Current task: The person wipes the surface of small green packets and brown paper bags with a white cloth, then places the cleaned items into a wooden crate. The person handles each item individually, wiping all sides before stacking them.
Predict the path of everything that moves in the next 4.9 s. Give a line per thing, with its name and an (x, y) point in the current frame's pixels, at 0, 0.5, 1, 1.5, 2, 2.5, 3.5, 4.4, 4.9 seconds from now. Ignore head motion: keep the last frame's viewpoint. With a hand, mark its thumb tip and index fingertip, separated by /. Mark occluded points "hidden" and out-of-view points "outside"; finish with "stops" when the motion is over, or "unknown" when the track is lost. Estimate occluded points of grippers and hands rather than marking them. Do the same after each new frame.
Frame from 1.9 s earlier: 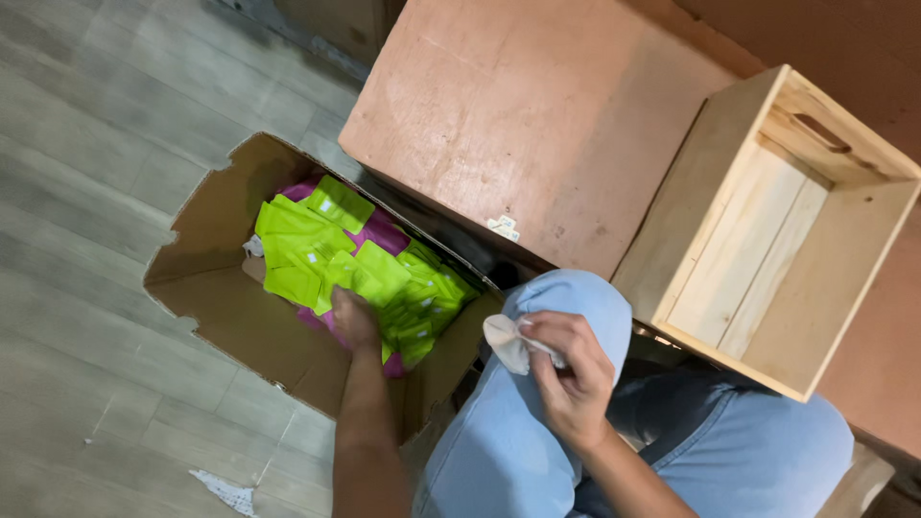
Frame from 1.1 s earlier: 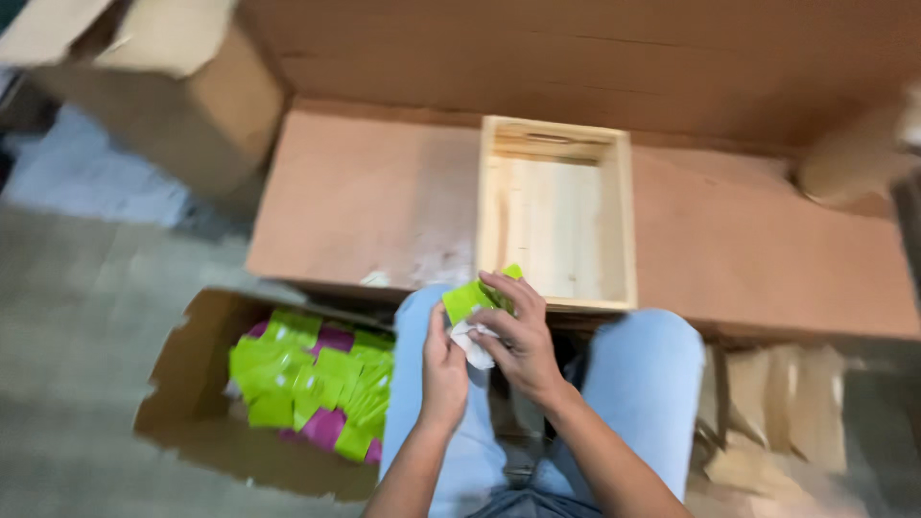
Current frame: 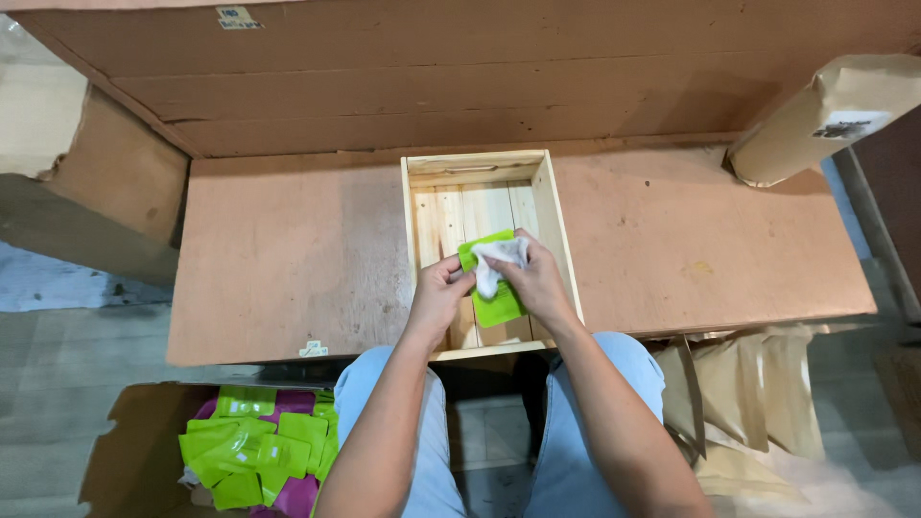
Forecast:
white cloth: (497, 263) (503, 252) (496, 261) (486, 279) (475, 301) (489, 285) (512, 259) (503, 273) (552, 247)
small green packet: (492, 279) (492, 281) (475, 266) (476, 264) (473, 261) (464, 248) (487, 265) (498, 294) (487, 266)
left hand: (482, 266)/(485, 249) (467, 266)/(483, 261) (447, 255)/(459, 246) (451, 255)/(466, 246) (449, 253)/(459, 243) (453, 256)/(456, 233) (474, 269)/(479, 242) (487, 289)/(504, 259) (470, 273)/(478, 244)
right hand: (488, 263)/(498, 254) (493, 245)/(505, 239) (487, 254)/(491, 251) (466, 276)/(482, 257) (461, 305)/(477, 263) (483, 274)/(472, 256) (502, 246)/(513, 238) (486, 263)/(503, 253) (548, 228)/(556, 222)

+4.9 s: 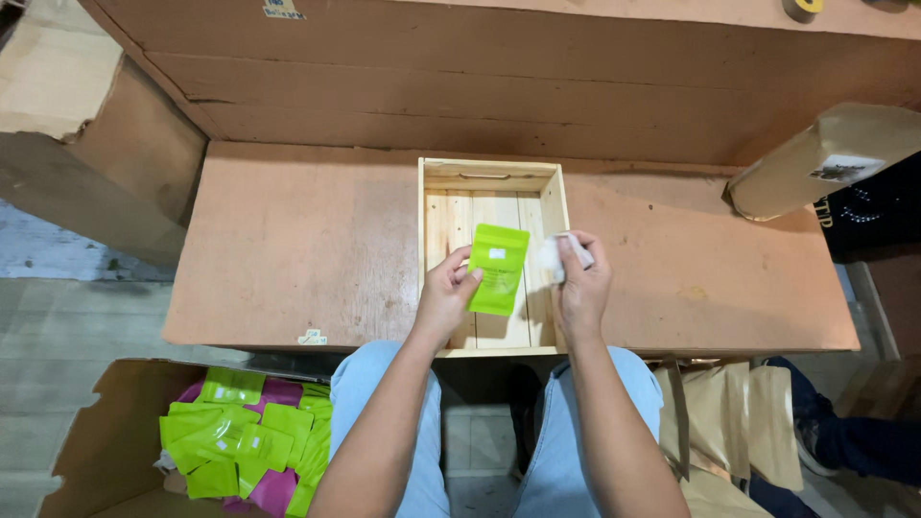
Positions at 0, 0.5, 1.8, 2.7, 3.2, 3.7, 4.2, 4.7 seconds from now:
white cloth: (561, 256) (508, 274) (501, 282) (519, 276) (522, 276) (556, 253) (556, 256) (516, 273)
small green packet: (497, 269) (492, 260) (472, 245) (478, 268) (492, 279) stops
left hand: (480, 274)/(489, 247) (475, 266)/(480, 236) (458, 248)/(426, 217) (468, 267)/(438, 225) (481, 276)/(454, 230) (479, 276)/(453, 228) (472, 275)/(447, 233) (480, 275)/(452, 224)
right hand: (559, 237)/(567, 233) (501, 260)/(532, 232) (502, 268)/(505, 263) (517, 260)/(504, 249) (504, 263)/(522, 240) (548, 245)/(553, 238) (552, 242)/(556, 235) (504, 261)/(511, 253)

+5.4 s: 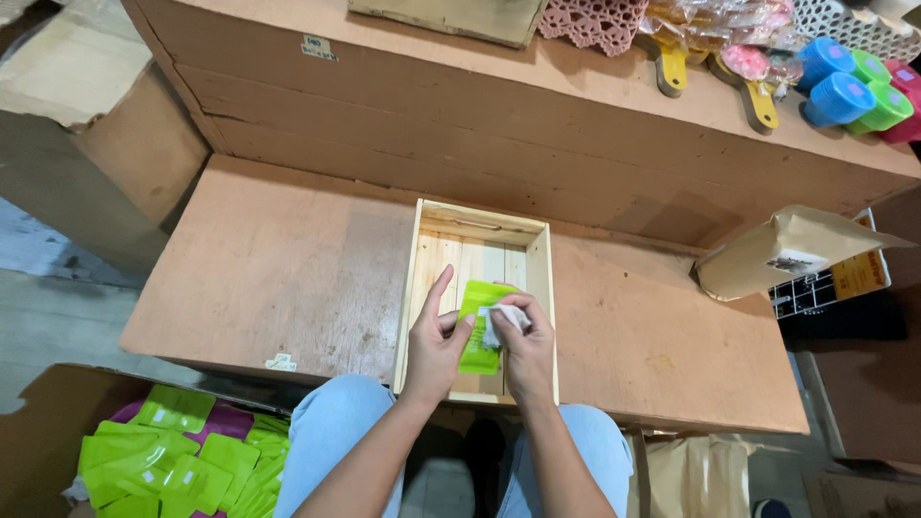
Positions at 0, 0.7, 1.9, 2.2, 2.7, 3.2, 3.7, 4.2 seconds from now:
white cloth: (504, 322) (507, 325) (466, 335) (493, 324) (463, 331) (495, 316) (479, 327) (489, 333)
small green packet: (484, 327) (473, 321) (454, 304) (446, 302) (446, 300) (470, 317) (456, 303) (472, 290)
left hand: (468, 321)/(448, 274) (457, 316)/(433, 275) (441, 300)/(418, 264) (423, 295)/(404, 265) (428, 294)/(410, 263) (449, 304)/(438, 267) (432, 298)/(419, 267) (477, 316)/(460, 275)
right hand: (490, 307)/(500, 299) (497, 308)/(504, 303) (434, 339)/(471, 308) (495, 309)/(503, 305) (446, 329)/(490, 288) (482, 309)/(489, 308) (463, 325)/(474, 316) (477, 321)/(482, 323)

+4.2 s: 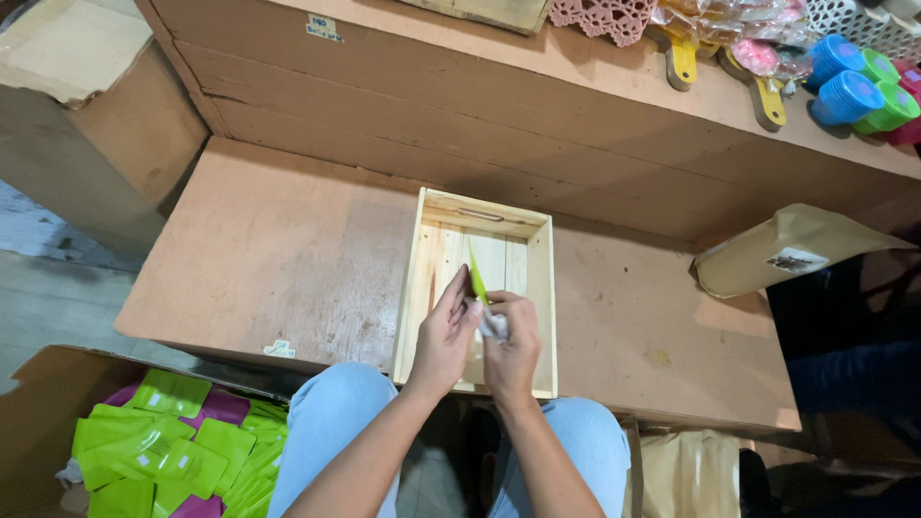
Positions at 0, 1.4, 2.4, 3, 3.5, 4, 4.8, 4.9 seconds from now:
white cloth: (492, 324) (490, 319) (480, 330) (492, 349) (507, 314) (507, 309) (471, 235) (469, 234)
small green packet: (476, 281) (498, 309) (460, 282) (495, 313) (471, 283) (474, 280) (450, 207) (449, 206)
left hand: (481, 307)/(464, 265) (469, 310)/(480, 291) (432, 285)/(437, 266) (482, 308)/(487, 297) (449, 287)/(441, 282) (431, 254)/(428, 258) (375, 205)/(382, 195) (378, 206)/(386, 194)
right hand: (481, 312)/(486, 314) (491, 303)/(509, 296) (479, 316)/(493, 282) (480, 309)/(471, 308) (504, 299)/(500, 288) (489, 302)/(487, 302) (464, 228)/(460, 223) (463, 227)/(459, 222)

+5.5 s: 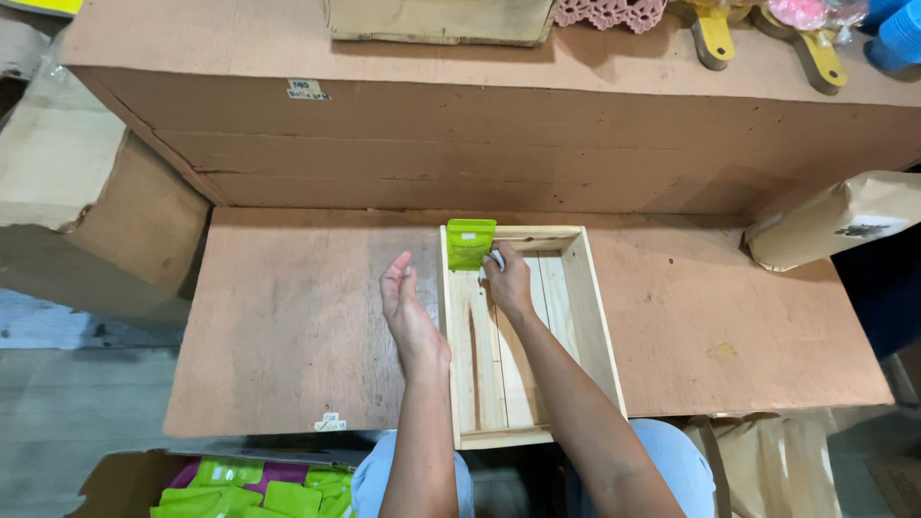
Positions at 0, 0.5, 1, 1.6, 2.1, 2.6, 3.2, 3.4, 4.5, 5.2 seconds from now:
white cloth: (494, 260) (506, 266) (534, 298) (542, 310) (542, 307) (537, 306) (538, 300) (512, 291) (547, 307) (471, 368)
left hand: (408, 274)/(405, 257) (420, 271)/(410, 256) (524, 297)/(515, 284) (534, 316)/(523, 272) (522, 298)/(523, 308) (526, 301)/(501, 270) (524, 304)/(503, 270) (517, 300)/(501, 271) (460, 341)/(458, 320) outside
right hand: (484, 259)/(481, 249) (509, 269)/(514, 246) (538, 299)/(547, 286) (563, 285)/(564, 287) (560, 286)/(561, 285) (561, 287)/(562, 287) (570, 285)/(570, 285) (555, 300)/(561, 276) (566, 301)/(561, 284) (480, 358)/(478, 358)

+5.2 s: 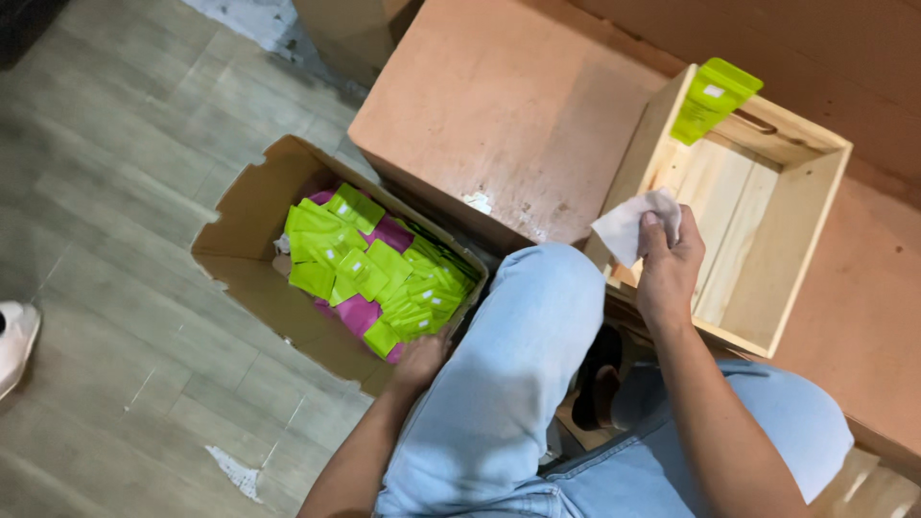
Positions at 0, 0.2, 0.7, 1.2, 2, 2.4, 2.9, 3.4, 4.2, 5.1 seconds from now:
white cloth: (636, 224) (626, 230) (626, 230) (629, 227) (619, 217) (673, 228) (842, 214) (827, 202) (819, 204) (854, 201)
small green packet: (361, 272) (361, 272) (361, 272) (361, 272) (349, 272) (493, 146) (842, 157) (782, 180) (786, 195) (794, 207)
left hand: (449, 342)/(452, 330) (451, 354)/(455, 331) (375, 291)/(369, 298) (372, 289)/(356, 297) (368, 283)/(360, 285) (496, 177)/(483, 147) (807, 167)/(822, 134) (760, 148)/(781, 143) (775, 177)/(786, 176) (775, 190)/(796, 174)
right hand: (652, 220)/(651, 218) (650, 224)/(646, 221) (652, 221)/(649, 217) (653, 217)/(650, 217) (647, 207)/(646, 199) (683, 219)/(678, 213) (835, 191)/(874, 183) (835, 181)/(851, 173) (820, 183)/(845, 183) (842, 193)/(871, 190)

